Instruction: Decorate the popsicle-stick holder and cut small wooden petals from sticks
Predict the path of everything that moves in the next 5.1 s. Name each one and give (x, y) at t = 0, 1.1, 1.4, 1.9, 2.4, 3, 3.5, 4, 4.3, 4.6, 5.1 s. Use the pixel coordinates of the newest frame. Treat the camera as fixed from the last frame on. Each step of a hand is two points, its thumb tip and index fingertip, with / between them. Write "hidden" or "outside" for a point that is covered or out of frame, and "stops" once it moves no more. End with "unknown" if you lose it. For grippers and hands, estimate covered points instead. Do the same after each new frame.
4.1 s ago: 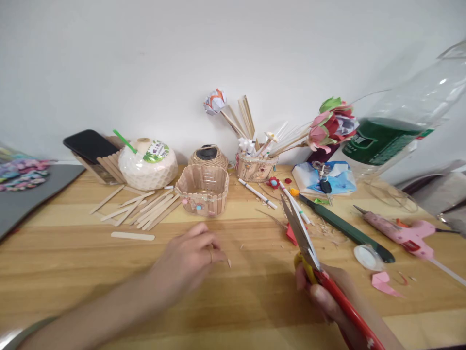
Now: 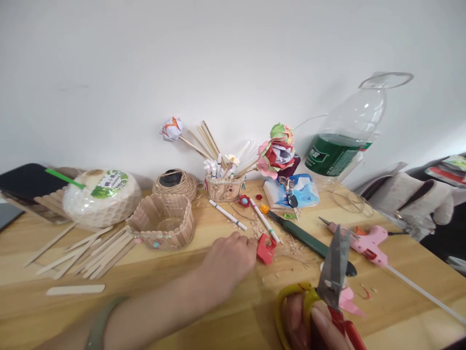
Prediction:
red and yellow scissors: hidden hidden (328, 299) (308, 295) (281, 243) (289, 280) (305, 281) (309, 284) (310, 290) (304, 293) outside
small wooden petal piece: hidden hidden hidden hidden hidden hidden hidden hidden hidden (233, 269) outside
left hand: (246, 250)/(250, 251) (239, 269)/(242, 276) (238, 271)/(244, 278) (242, 276)/(249, 277) (207, 283)/(213, 277) (228, 321)/(237, 322) (229, 231)/(225, 220) unknown

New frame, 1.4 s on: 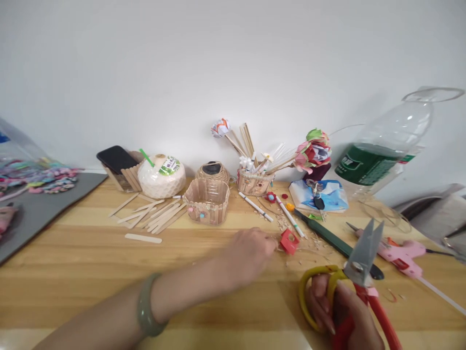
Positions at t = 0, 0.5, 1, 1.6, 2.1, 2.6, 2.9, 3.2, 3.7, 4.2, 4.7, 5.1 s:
red and yellow scissors: (355, 279) (338, 268) (312, 231) (321, 255) (333, 265) (337, 269) (338, 271) (333, 271) (302, 300) (279, 328) (277, 338) (295, 305)
small wooden petal piece: hidden hidden hidden hidden hidden hidden hidden (270, 242) (253, 299) (244, 318) (232, 308) (234, 312)
left hand: (269, 250)/(273, 257) (273, 254)/(278, 258) (244, 252)/(248, 250) (259, 285)/(266, 290) (259, 220)/(255, 211) unknown
right hand: (337, 277)/(320, 304) (318, 269)/(304, 279) (297, 229)/(287, 232) (311, 261)/(292, 256) (326, 273)/(302, 264) (323, 277)/(304, 271) (324, 278)/(309, 273) (304, 274)/(304, 274) (247, 306)/(260, 288) (241, 317)/(249, 304) outside (250, 328)/(249, 310)

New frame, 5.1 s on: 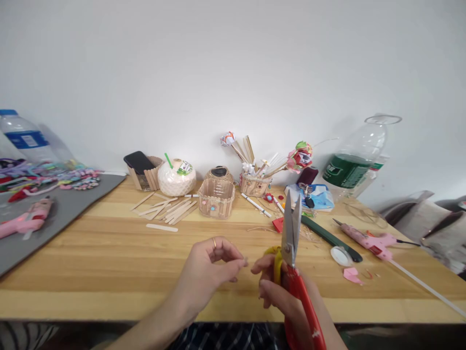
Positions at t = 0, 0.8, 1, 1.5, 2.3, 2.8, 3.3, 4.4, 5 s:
red and yellow scissors: (289, 262) (279, 256) (273, 253) (281, 233) (276, 257) (269, 263) (268, 264) (268, 267) (296, 244)
small wooden petal piece: (246, 262) (249, 265) (246, 260) (252, 240) (247, 225) (245, 226) (244, 226) (245, 229) (253, 253)
left hand: (247, 262)/(241, 262) (249, 266)/(243, 266) (250, 262)/(245, 255) (255, 239)/(250, 240) (247, 225)/(245, 226) (246, 225)/(244, 227) (245, 226)/(242, 227) (245, 227)/(240, 227) (243, 255)/(254, 259)
right hand: (257, 281)/(255, 271) (244, 264)/(254, 256) (244, 256)/(253, 252) (247, 241)/(258, 237) (264, 270)/(263, 280) (256, 284)/(257, 286) (258, 283)/(262, 291) (259, 284)/(256, 284) (254, 255)/(257, 251)

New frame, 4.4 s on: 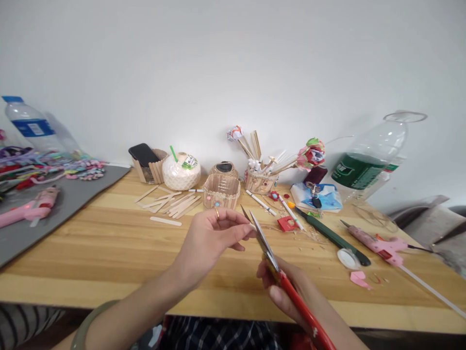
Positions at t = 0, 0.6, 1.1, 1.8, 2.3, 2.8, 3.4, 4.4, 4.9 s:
red and yellow scissors: (276, 267) (308, 246) (315, 248) (306, 243) (306, 247) (309, 248) (313, 249) (292, 260) (275, 272)
small wooden petal piece: (253, 227) (261, 253) (263, 259) (262, 251) (261, 251) (261, 253) (262, 256) (253, 235) (255, 228)
left hand: (254, 226)/(249, 225) (251, 255)/(262, 260) (243, 255)/(261, 256) (259, 242)/(257, 242) (262, 244)/(256, 246) (262, 247)/(259, 250) (265, 257)/(261, 262) (258, 235)/(251, 236) (258, 227)/(252, 228)
right hand: (267, 286)/(261, 284) (262, 255)/(265, 251) (264, 254)/(272, 253) (261, 247)/(267, 251) (259, 242)/(267, 247) unknown

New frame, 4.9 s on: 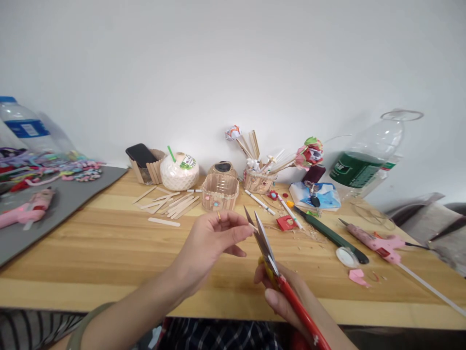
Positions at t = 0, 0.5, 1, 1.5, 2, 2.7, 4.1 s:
right hand: (266, 287)/(260, 287) (262, 286)/(262, 290) (266, 287)/(267, 290) (261, 281)/(271, 291) (258, 281)/(277, 294) (254, 281)/(275, 295) (269, 278)/(274, 298)

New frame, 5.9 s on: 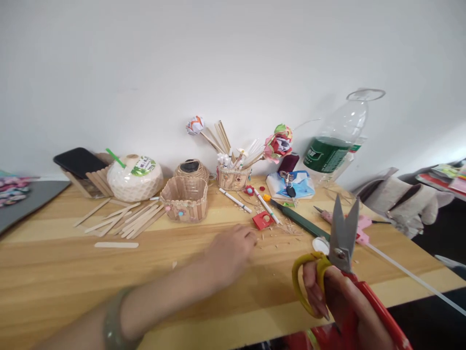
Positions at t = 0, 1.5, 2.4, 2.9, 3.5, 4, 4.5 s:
red and yellow scissors: (340, 267) (242, 207) (248, 205) (246, 205) (245, 205) (240, 205) (237, 205)
left hand: (236, 246)/(249, 253) (116, 210)/(121, 213) (123, 216)/(125, 221) (131, 215)/(134, 220) (131, 213)/(133, 220) (127, 215)/(132, 219) (126, 216)/(131, 217)
right hand: (330, 266)/(313, 290) (236, 215)/(226, 229) (244, 211)/(233, 234) unknown

